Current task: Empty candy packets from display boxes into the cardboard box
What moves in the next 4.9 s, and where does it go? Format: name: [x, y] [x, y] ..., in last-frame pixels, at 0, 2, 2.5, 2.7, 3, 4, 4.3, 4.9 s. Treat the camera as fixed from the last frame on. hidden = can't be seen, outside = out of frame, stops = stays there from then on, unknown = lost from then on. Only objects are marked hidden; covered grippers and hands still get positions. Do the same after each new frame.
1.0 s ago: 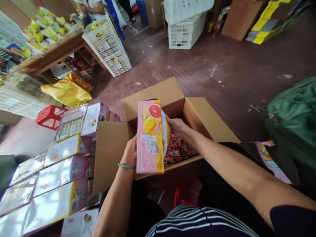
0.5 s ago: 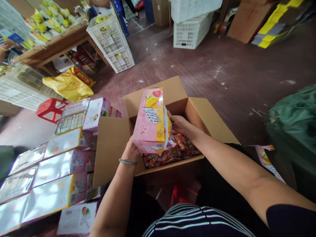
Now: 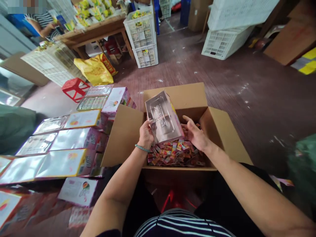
peach-orange grapefruit candy display box: hidden hidden hidden hidden [165, 145] [168, 127] [170, 134] [167, 133]

